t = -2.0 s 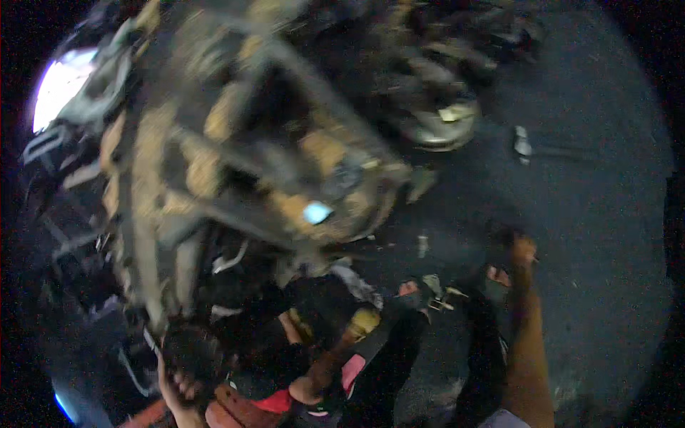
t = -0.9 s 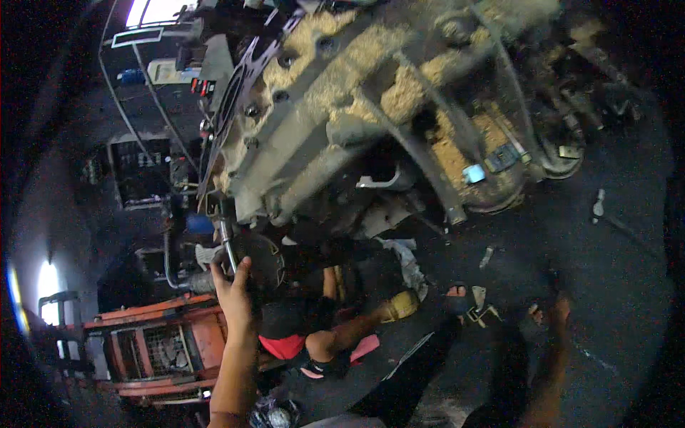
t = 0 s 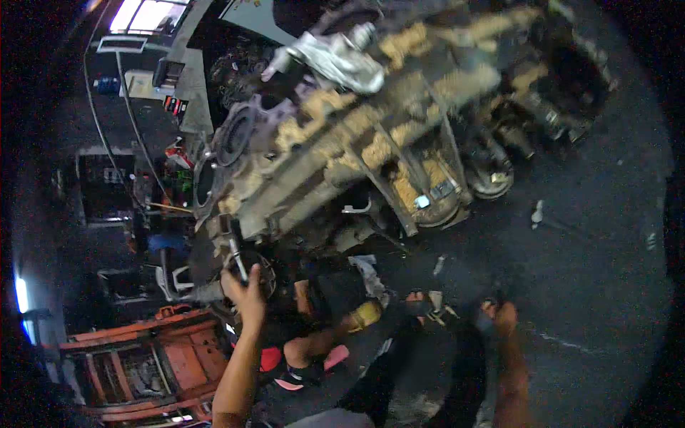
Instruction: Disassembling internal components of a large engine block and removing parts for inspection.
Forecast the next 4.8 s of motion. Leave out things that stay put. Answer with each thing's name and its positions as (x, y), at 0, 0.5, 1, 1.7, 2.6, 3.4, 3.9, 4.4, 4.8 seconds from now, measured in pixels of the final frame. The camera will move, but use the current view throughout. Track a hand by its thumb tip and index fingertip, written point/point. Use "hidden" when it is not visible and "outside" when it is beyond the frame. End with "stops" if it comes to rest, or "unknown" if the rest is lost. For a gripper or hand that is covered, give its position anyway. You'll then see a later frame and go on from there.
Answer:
ratchet wrench with dark handle: (499, 300) (362, 346) (320, 303) (327, 299) (307, 295) (225, 309) (245, 307) (270, 318) (315, 295)
chrome socket with extension bar: (236, 253) (242, 271) (242, 271) (242, 271) (241, 267) (235, 252) (263, 250) (249, 255) (253, 255)
left hand: (253, 267)/(229, 259) (322, 355)/(311, 333) (292, 323)/(287, 309) (318, 329)/(312, 312) (264, 282)/(278, 286) (260, 271)/(275, 283) (280, 270)/(304, 275) (264, 274)/(275, 280) (274, 276)/(275, 277)
right hand: (494, 306)/(499, 305) (391, 355)/(399, 344) (353, 301)/(357, 282) (337, 292)/(338, 275) (303, 299)/(334, 279) (210, 313)/(230, 300) (247, 323)/(244, 310) (259, 314)/(259, 308) (290, 285)/(293, 290)

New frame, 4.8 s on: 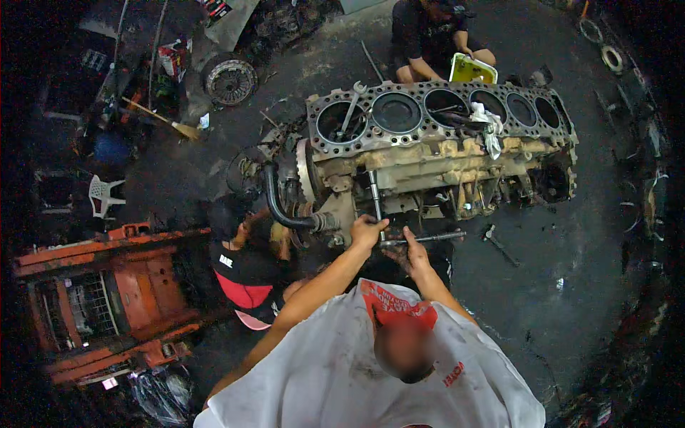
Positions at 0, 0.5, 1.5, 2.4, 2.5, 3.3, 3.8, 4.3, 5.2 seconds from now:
ratchet wrench with dark handle: (424, 239) (421, 240) (423, 236) (420, 234) (417, 238) (364, 247) (368, 240) (365, 243) (358, 248)
left hand: (387, 220)/(378, 221) (383, 219)/(380, 222) (384, 214)/(384, 220) (382, 198)/(380, 205) (382, 196)/(381, 204) (298, 189)/(290, 180) (295, 184)/(286, 176) stops
right hand: (405, 229)/(397, 233) (399, 235)/(395, 233) (394, 241)/(396, 232) (380, 251)/(391, 231) (375, 252)/(389, 232) (380, 231)/(387, 219) (372, 233)/(387, 222) (398, 220)/(401, 216) (391, 226)/(403, 223)

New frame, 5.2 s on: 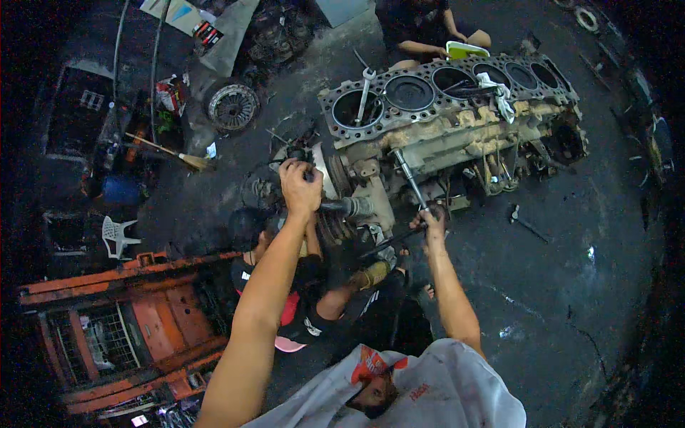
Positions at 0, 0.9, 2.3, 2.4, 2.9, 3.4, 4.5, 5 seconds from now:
ratchet wrench with dark handle: (394, 239) (407, 236) (430, 227) (432, 229) (425, 233) (465, 211) (423, 107) (423, 107)
left hand: (315, 170)/(310, 171) (314, 171)/(308, 170) (427, 202)/(426, 211) (425, 202)/(427, 213) (415, 200)/(415, 203) (419, 202)/(415, 205) (418, 205)/(426, 209) (416, 204)/(425, 210)
right hand: (425, 208)/(436, 204) (422, 213)/(433, 209) (423, 235)/(430, 209) (427, 237)/(432, 215) (425, 234)/(427, 223) (456, 220)/(461, 208) (423, 190)/(424, 199) (416, 188)/(417, 200)

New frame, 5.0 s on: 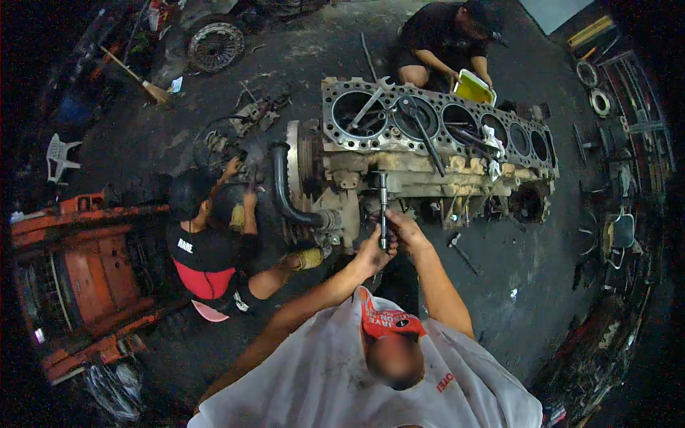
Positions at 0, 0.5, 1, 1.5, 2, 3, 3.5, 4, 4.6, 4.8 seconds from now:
chrome socket with extension bar: (383, 209) (384, 208) (382, 208) (378, 204) (378, 208) (374, 208) (368, 200) (362, 194) (364, 206) (371, 232)
small grimy metal bracket: (378, 178) (378, 178) (378, 178) (378, 178) (378, 178) (378, 178) (378, 178) (365, 170) (368, 180) (375, 197)
left hand: (382, 225)/(388, 232) (381, 224)/(386, 230) (379, 224)/(385, 230) (382, 229)/(379, 230) (384, 226)/(382, 233) (379, 210)/(372, 208) (374, 192)/(368, 189) (373, 168)/(349, 163) (373, 178)/(360, 176) (379, 199)/(363, 195)
right hand: (387, 211)/(382, 220) (378, 212)/(384, 214) (383, 208)/(384, 214) (374, 214)/(381, 218) (387, 233)/(376, 236) (378, 221)/(361, 226) (369, 215)/(367, 222) (368, 212)/(358, 218) (371, 227)/(364, 232) (376, 252)/(368, 255)

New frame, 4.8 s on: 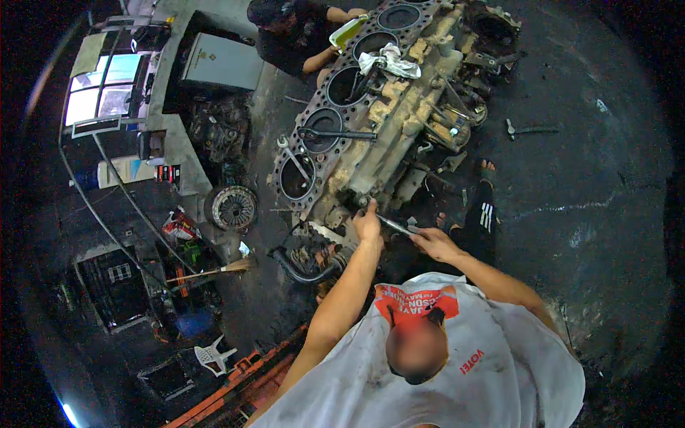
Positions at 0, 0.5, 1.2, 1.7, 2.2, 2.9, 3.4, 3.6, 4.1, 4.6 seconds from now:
chrome socket with extension bar: (397, 227) (519, 222) (460, 134) (459, 131) (467, 134) (461, 137) (465, 135) (463, 136) (468, 133) (469, 135)
small grimy metal bracket: (363, 208) (585, 161) stops
left hand: (375, 201)/(369, 208) (492, 221)/(490, 176) (462, 191)/(457, 191) (473, 134)/(472, 141) (476, 135)/(474, 138) stops
right hand: (413, 237)/(417, 242) (521, 244)/(514, 245) (472, 141)/(471, 141) (477, 141)/(478, 136) (483, 149)/(487, 144) (482, 147)/(480, 158) (479, 143)/(480, 149) (483, 147)/(482, 154) (482, 143)/(485, 144) (488, 142)/(489, 151)

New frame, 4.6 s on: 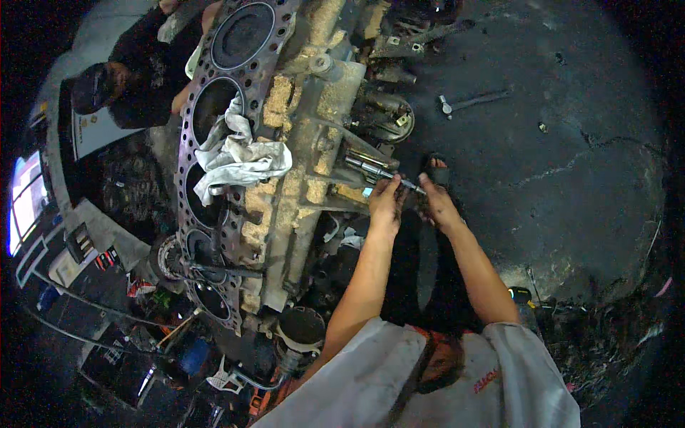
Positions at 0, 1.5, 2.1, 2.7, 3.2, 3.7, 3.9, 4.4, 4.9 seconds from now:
chrome socket with extension bar: (392, 177) (387, 175) (390, 172) (393, 176) (399, 184) (412, 203) (382, 205) (374, 201) (373, 198)
left hand: (397, 177)/(394, 179) (398, 174)/(394, 172) (402, 173)/(397, 176) (401, 178)/(398, 181) (416, 200)/(412, 192) (420, 214)/(419, 208) (394, 212)/(396, 213) (379, 214)/(384, 218) (389, 206)/(397, 209)
right hand: (419, 184)/(423, 184) (407, 193)/(411, 175) (417, 195)/(423, 176) (417, 190)/(420, 172) (426, 207)/(427, 192) (444, 221)/(444, 208) (419, 225)/(418, 216) (402, 212)/(400, 210) (398, 209)/(401, 202)

